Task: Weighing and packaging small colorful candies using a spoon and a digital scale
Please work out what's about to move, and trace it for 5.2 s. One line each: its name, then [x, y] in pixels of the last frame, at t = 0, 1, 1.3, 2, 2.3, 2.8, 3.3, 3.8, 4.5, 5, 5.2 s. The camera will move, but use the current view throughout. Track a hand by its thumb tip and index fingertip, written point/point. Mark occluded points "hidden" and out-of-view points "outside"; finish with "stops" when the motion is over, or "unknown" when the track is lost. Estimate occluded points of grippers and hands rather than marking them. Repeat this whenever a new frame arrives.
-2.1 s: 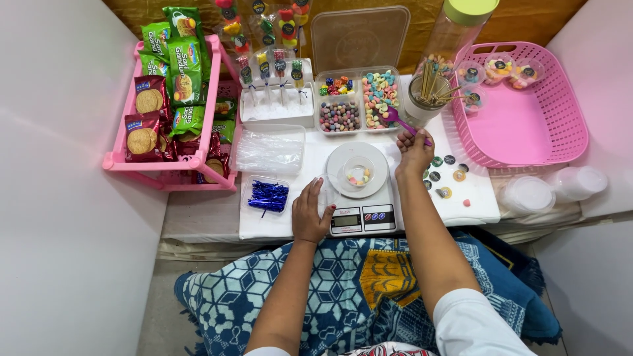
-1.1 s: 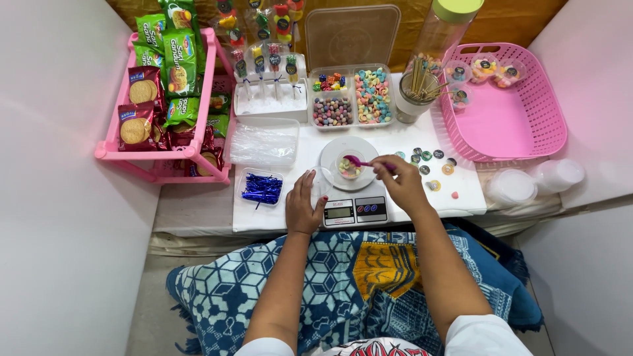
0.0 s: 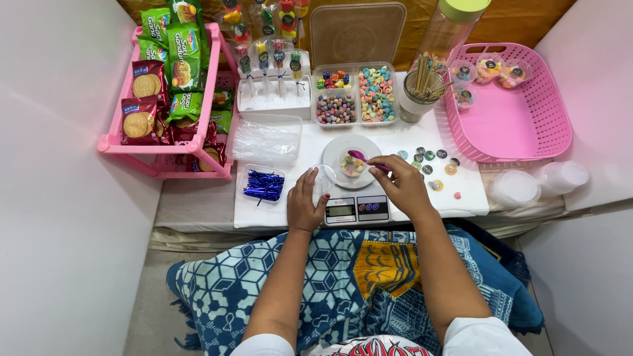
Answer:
right hand: [370, 168]/[368, 164] [369, 164]/[368, 165] [372, 163]/[369, 165] [369, 166]/[368, 165] [370, 165]/[368, 165] [381, 161]/[375, 163] [373, 163]/[370, 163] [377, 162]/[373, 161] [371, 166]/[368, 166] stops

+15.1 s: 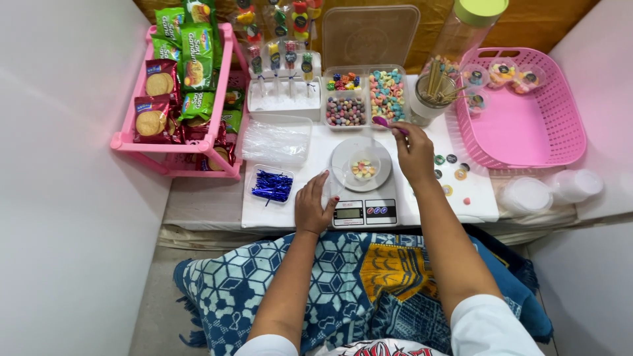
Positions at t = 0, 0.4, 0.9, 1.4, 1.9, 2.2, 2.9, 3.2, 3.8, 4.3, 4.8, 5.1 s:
purple plastic spoon: [391, 127] [393, 110] [406, 113] [409, 122] [408, 122] [408, 125] [412, 143] [400, 164] [386, 171] stops
right hand: [394, 128]/[391, 125] [399, 109]/[395, 109] [415, 110]/[412, 110] [425, 124]/[425, 121] [422, 124]/[420, 121] [424, 129]/[423, 125] [438, 147]/[433, 144] [414, 166]/[408, 164] [396, 171]/[389, 173] [391, 168]/[386, 162] [393, 168]/[384, 168] [391, 170]/[383, 170]

